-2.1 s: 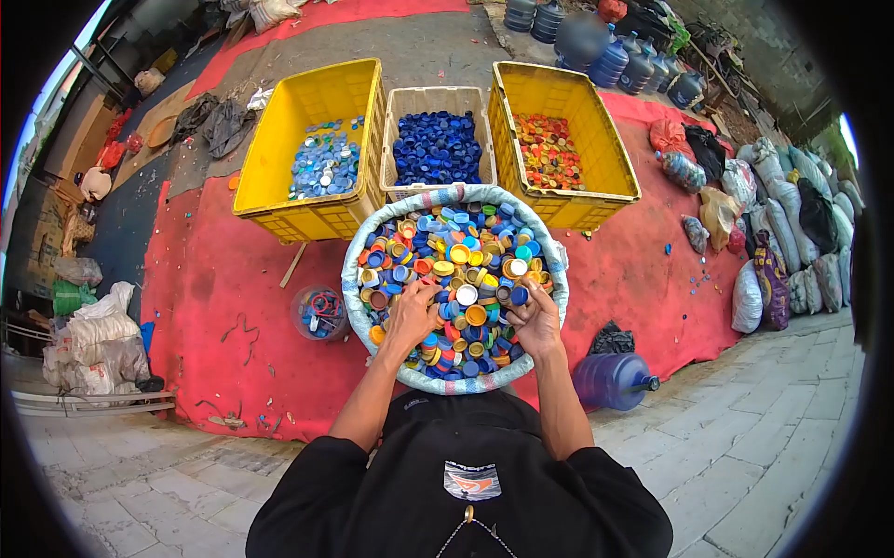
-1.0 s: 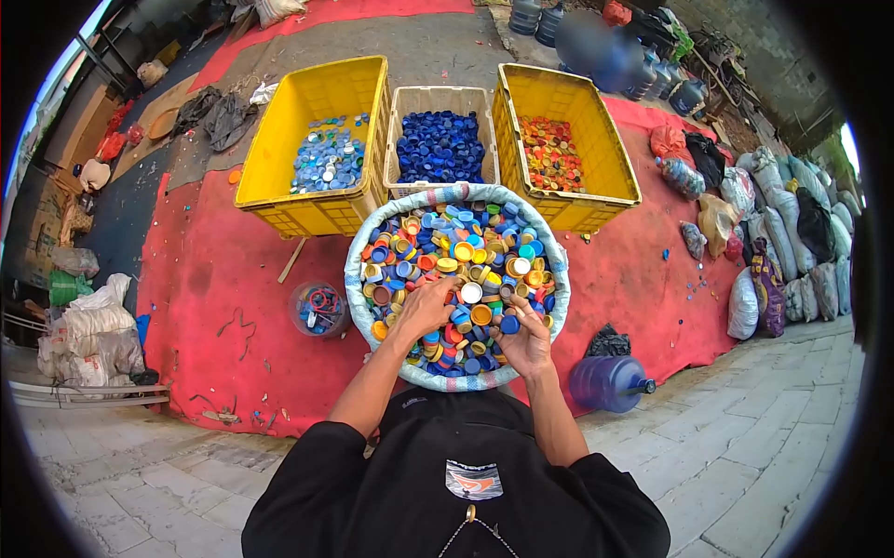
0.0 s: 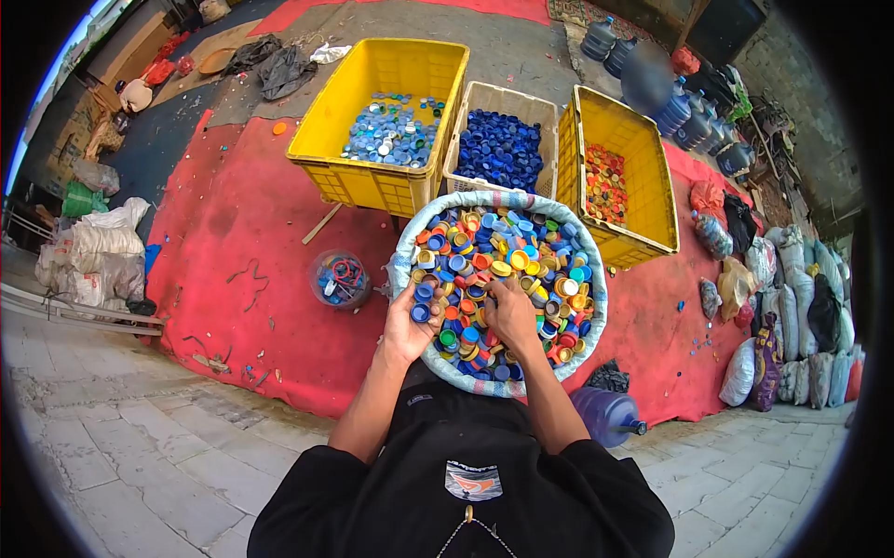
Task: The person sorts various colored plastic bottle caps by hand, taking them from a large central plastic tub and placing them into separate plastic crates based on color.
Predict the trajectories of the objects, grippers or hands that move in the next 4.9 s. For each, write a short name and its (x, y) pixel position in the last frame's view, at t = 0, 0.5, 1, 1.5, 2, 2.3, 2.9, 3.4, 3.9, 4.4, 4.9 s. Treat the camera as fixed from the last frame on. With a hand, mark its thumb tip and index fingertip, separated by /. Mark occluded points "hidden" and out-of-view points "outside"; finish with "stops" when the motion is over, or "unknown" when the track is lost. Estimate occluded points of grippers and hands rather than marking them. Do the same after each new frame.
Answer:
dark blue bottle caps: hidden hidden hidden hidden (507, 311) (509, 333) hidden hidden hidden hidden hidden
dark blue bottle caps: (422, 303) (410, 314) (415, 321) (421, 325) (434, 323) (454, 319) hidden hidden hidden hidden hidden
left hand: (412, 281)/(432, 283) (401, 296)/(419, 294) (407, 302)/(425, 299) (414, 306)/(431, 303) (424, 304)/(446, 299) (447, 301)/(464, 298) (447, 120)/(466, 146) (451, 273)/(459, 295) (467, 309)/(466, 310) (472, 302)/(465, 299) (516, 273)/(495, 254)
right hand: (489, 301)/(490, 289) (470, 293)/(481, 293) (478, 293)/(479, 291) (475, 296)/(479, 291) (518, 293)/(507, 295) (526, 308)/(506, 305) (598, 196)/(579, 187) (574, 339)/(575, 328) (535, 338)/(537, 312) (537, 327)/(543, 311) (579, 349)/(569, 341)

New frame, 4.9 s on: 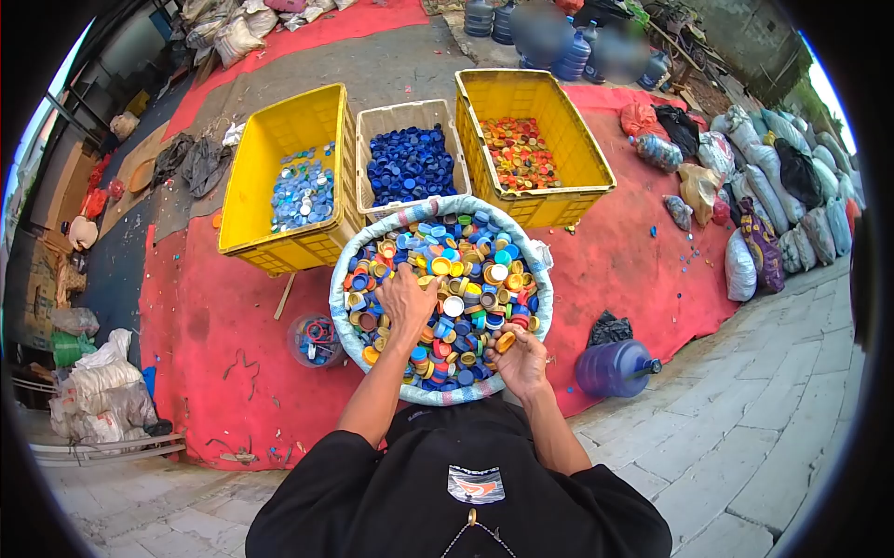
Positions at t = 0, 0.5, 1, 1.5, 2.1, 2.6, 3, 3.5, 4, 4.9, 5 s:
yellow bottle caps: (506, 340) (500, 336) (469, 299) (440, 266) (490, 338) (479, 337) (506, 321) (565, 285) hidden hidden hidden
gold bottle caps: hidden (412, 273) (382, 343) hidden hidden (411, 317) (440, 303) (518, 264) hidden hidden hidden
left hand: (437, 281)/(410, 273) (407, 271)/(411, 266) (381, 325)/(382, 322) (415, 346)/(402, 328) (433, 343)/(416, 317) (395, 301)/(418, 299) (420, 286)/(446, 285) (508, 246)/(526, 249) (433, 195)/(446, 196) (424, 320)/(426, 320) (445, 325)/(449, 323)
right hand: (519, 331)/(508, 326) (508, 310)/(504, 325) (445, 276)/(444, 245) (438, 272)/(445, 243) (506, 316)/(480, 308) (494, 319)/(471, 309) (525, 336)/(503, 293) (567, 306)/(560, 265) (569, 235)/(574, 220) (519, 324)/(526, 301) (513, 320)/(522, 300)

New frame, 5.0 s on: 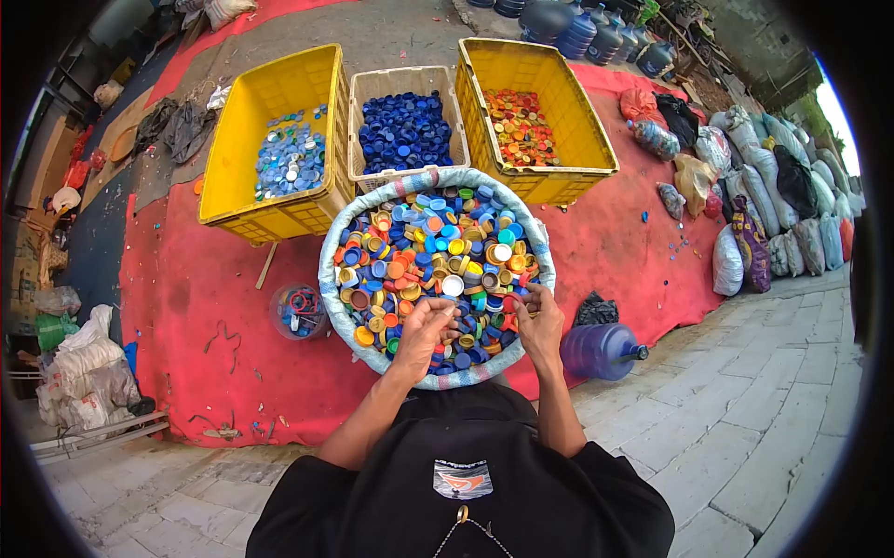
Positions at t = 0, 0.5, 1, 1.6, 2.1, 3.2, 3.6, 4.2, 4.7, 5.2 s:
red bottle caps: hidden (452, 327) (508, 308) (483, 338) hidden (465, 293) (530, 304) (574, 108) hidden hidden
orange bottle caps: hidden hidden hidden (397, 270) (365, 305) (396, 333) (478, 311) hidden hidden hidden
left hand: (447, 309)/(451, 306) (453, 302)/(471, 299) (409, 310)/(416, 310) (404, 279)/(390, 257) (353, 277)/(371, 269) (388, 315)/(402, 304) (475, 291)/(490, 284) (493, 81)/(497, 109) (417, 291)/(410, 287) (446, 327)/(438, 312)
right hand: (516, 305)/(527, 284) (464, 327)/(478, 293) (523, 305)/(507, 293) (478, 319)/(475, 309) (450, 342)/(442, 311) (470, 290)/(461, 269) (550, 311)/(531, 280) (610, 160)/(588, 149) (539, 310)/(548, 289) (518, 307)/(535, 276)

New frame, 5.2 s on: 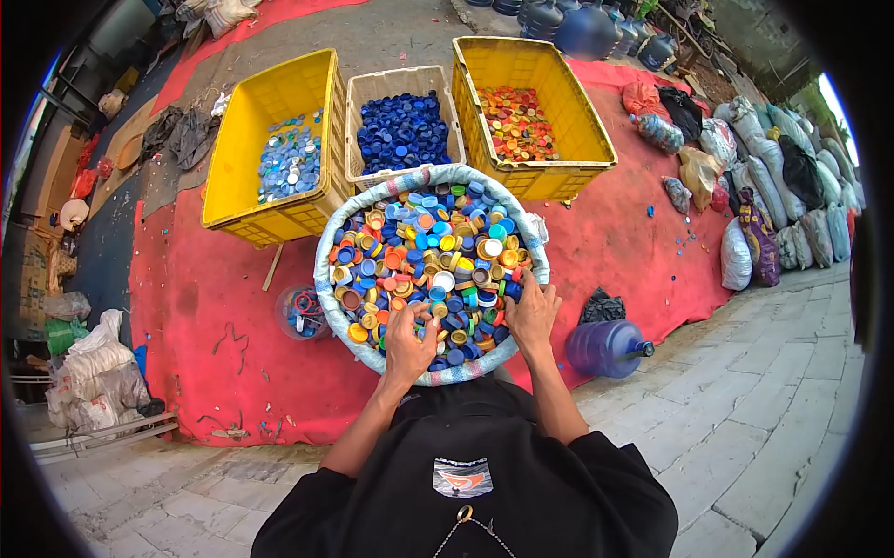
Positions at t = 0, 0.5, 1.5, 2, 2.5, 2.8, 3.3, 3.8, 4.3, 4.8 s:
dark blue bottle caps: hidden (535, 297) (501, 370) (498, 337) (498, 344) (498, 349) (498, 356) (483, 353) (460, 301) hidden
dark blue bottle caps: hidden hidden hidden (405, 329) (406, 366) (407, 370) (451, 360) (433, 367) (415, 304) hidden
left hand: (435, 323)/(426, 307) (452, 337)/(442, 310) (461, 327)/(449, 306) (402, 316)/(407, 313) (408, 345)/(409, 343) (431, 362)/(421, 355) (461, 367)/(444, 345) (433, 349)/(444, 337) (402, 288)/(423, 280) (313, 238)/(332, 224)
right hand: (510, 303)/(526, 270) (531, 300)/(534, 281) (508, 345)/(499, 353) (478, 325)/(484, 318) (475, 355)/(483, 340) (471, 356)/(477, 340) (498, 350)/(490, 339) (492, 356)/(481, 337) (472, 314)/(456, 283) (487, 241)/(491, 209)

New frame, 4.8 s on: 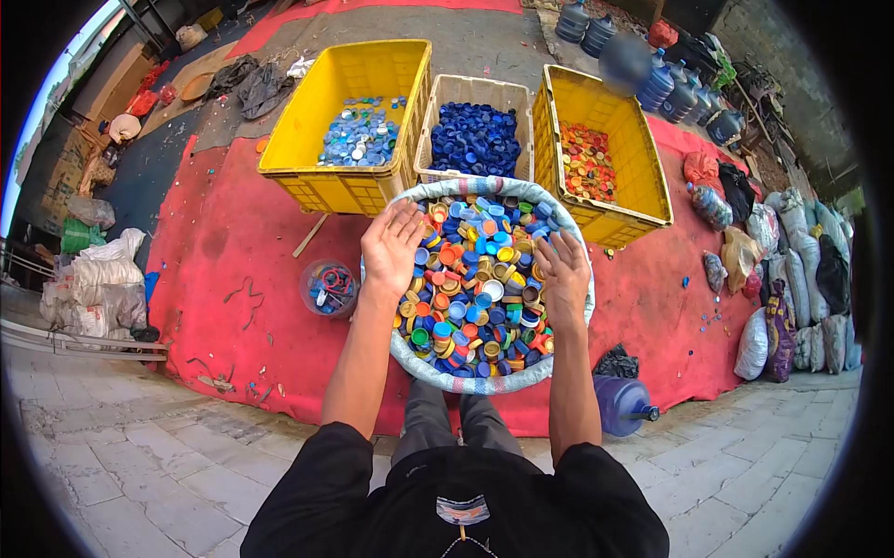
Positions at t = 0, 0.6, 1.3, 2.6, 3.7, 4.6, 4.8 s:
pale blue bottle caps: hidden hidden hidden (521, 371) hidden (488, 375) (496, 372)
bright blue bottle caps: hidden hidden hidden (444, 331) (400, 380) hidden hidden
left hand: (384, 206)/(404, 200) (422, 366)/(417, 361) (429, 336)/(416, 320) (452, 337)/(437, 314) (397, 350)/(401, 351) (455, 362)/(458, 341) (463, 365)/(465, 347)
right hand: (553, 260)/(561, 231) (515, 384)/(516, 363) (488, 354)/(488, 334) (532, 358)/(517, 347) (467, 344)/(464, 325) (459, 375)/(473, 355) (464, 377)/(470, 354)

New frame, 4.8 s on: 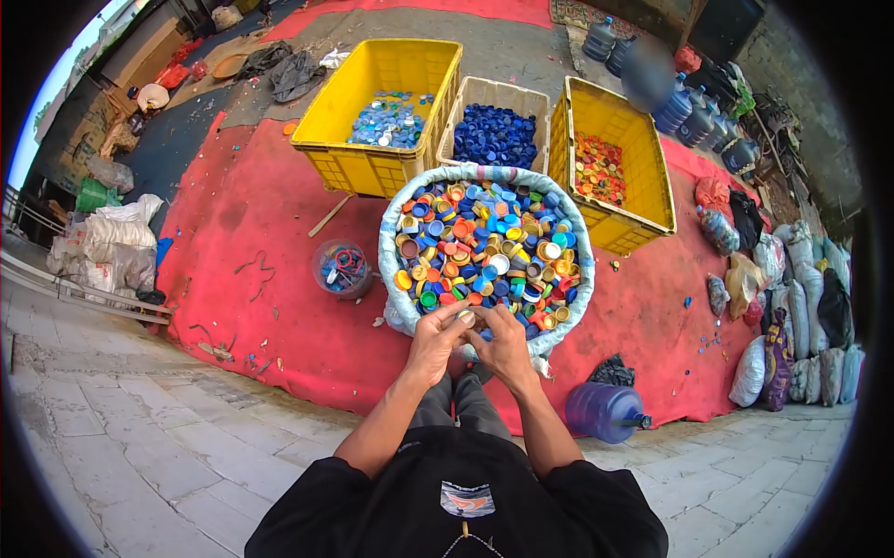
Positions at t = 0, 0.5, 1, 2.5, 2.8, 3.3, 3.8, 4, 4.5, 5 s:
pale blue bottle caps: (497, 329) (514, 328) (527, 343) (455, 293) (379, 99) hidden hidden hidden hidden hidden
bright blue bottle caps: hidden (464, 318) (483, 278) (399, 271) (340, 102) hidden hidden hidden hidden hidden
gold bottle cap: (465, 318) (493, 316) hidden hidden hidden hidden hidden hidden hidden hidden
left hand: (467, 317)/(470, 304) (460, 306)/(463, 300) (488, 289)/(477, 260) (403, 288)/(403, 256) (326, 113)/(339, 119) (405, 295)/(395, 277) (433, 308)/(417, 283) (437, 293)/(423, 267) (451, 279)/(442, 250) (451, 272)/(452, 248)
right hand: (467, 332)/(474, 309) (490, 315)/(500, 297) (532, 323)/(523, 315) (457, 304)/(450, 275) (413, 135)/(425, 128) (508, 295)/(512, 279) (493, 334)/(494, 318) (493, 337)/(493, 321) stops

